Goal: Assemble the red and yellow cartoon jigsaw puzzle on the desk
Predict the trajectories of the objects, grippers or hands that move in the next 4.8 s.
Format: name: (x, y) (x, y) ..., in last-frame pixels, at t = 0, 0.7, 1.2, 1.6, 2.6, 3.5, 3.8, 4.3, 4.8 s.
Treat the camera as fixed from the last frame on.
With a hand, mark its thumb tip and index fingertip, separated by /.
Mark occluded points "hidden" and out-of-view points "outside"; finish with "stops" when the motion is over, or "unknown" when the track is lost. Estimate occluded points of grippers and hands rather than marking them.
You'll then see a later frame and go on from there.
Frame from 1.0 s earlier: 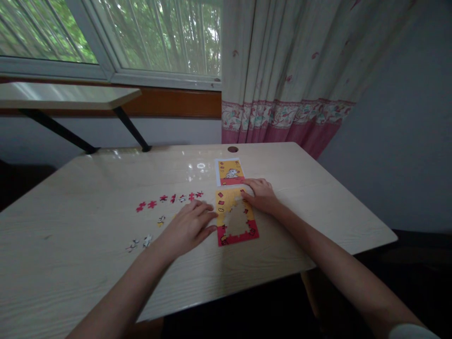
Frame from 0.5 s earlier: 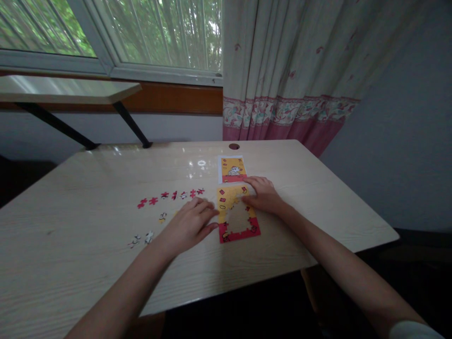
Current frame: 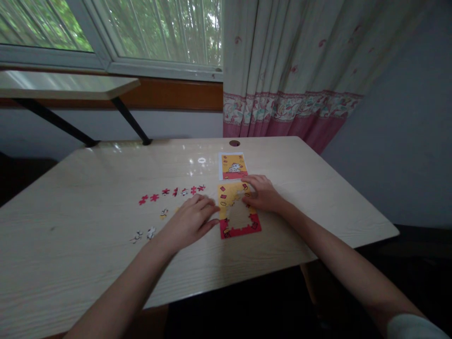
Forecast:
left hand: (218, 221)/(221, 212) (217, 221)/(222, 213) (217, 220)/(222, 214) (218, 220)/(223, 214) (217, 221)/(221, 214) (192, 209)/(197, 203) (154, 200)/(157, 196) (139, 203)/(145, 199) (139, 203)/(143, 201)
right hand: (244, 199)/(242, 181) (243, 198)/(242, 181) (245, 199)/(242, 181) (247, 201)/(241, 185) (243, 217)/(234, 195) (252, 214)/(243, 193) stops

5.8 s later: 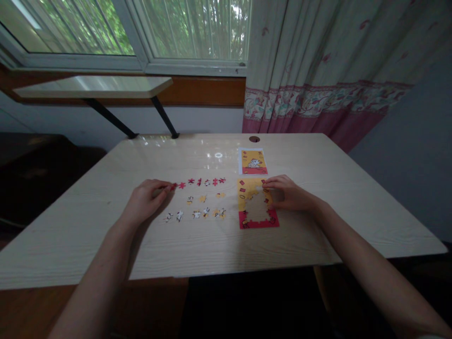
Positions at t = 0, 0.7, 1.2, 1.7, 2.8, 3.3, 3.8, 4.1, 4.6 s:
left hand: (170, 189)/(173, 187) (171, 190)/(172, 187) (171, 189)/(173, 187) (172, 190)/(173, 187) (218, 195)/(219, 195) (219, 195)/(223, 198) (196, 185)/(199, 186) (177, 183)/(179, 183) (172, 183)/(172, 183)

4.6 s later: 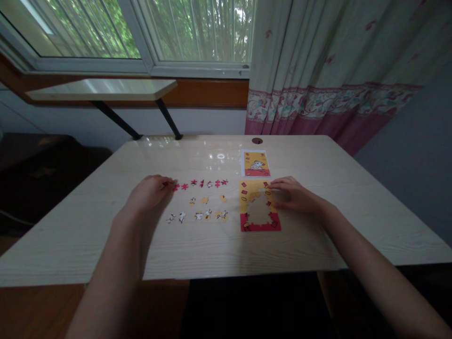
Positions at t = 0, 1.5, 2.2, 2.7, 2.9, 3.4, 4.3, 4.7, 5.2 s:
left hand: (175, 184)/(174, 184) (187, 190)/(186, 188) (185, 189)/(188, 189) (184, 191)/(189, 190) (184, 191)/(189, 190) (187, 192)/(188, 191) unknown

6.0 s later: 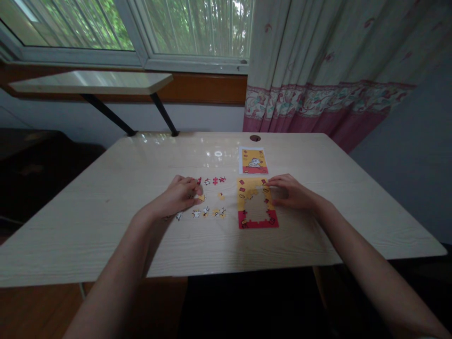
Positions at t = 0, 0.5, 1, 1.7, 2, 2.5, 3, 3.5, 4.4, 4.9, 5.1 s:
left hand: (202, 200)/(200, 196) (200, 195)/(201, 192) (216, 216)/(217, 212) (196, 217)/(200, 209) (172, 216)/(175, 208) (170, 217)/(172, 211) (169, 216)/(172, 209) (166, 215)/(171, 209) (169, 215)/(167, 211) (169, 214)/(171, 209) (170, 210)/(174, 206)

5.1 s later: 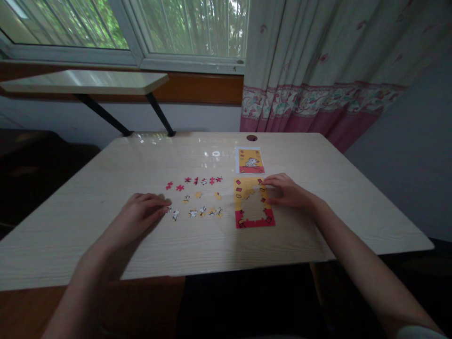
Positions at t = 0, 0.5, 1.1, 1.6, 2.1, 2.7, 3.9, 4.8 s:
red jigsaw piece: (180, 187) (180, 187) (180, 187) (180, 187) (180, 187) (178, 188) (178, 195) (178, 197)
left hand: (166, 210)/(171, 206) (167, 205)/(172, 200) (169, 208)/(170, 202) (168, 205)/(172, 199) (180, 189)/(182, 187) (176, 190)/(177, 188) (177, 195)/(173, 194) (180, 195)/(177, 195)

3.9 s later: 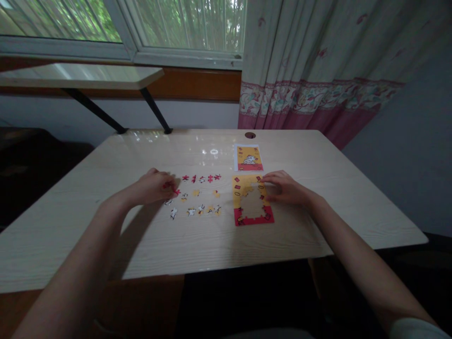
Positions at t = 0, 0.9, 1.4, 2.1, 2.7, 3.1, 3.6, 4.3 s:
red jigsaw piece: (210, 178) (210, 178) (210, 178) (236, 176) (259, 189) (259, 207) (262, 211) (261, 213)
left hand: (175, 193)/(171, 192) (178, 193)/(175, 193) (202, 177)/(204, 175) (230, 178)/(231, 181) (255, 190)/(254, 195) (258, 208)/(255, 209) (261, 211)/(255, 212) (262, 213)/(252, 212)

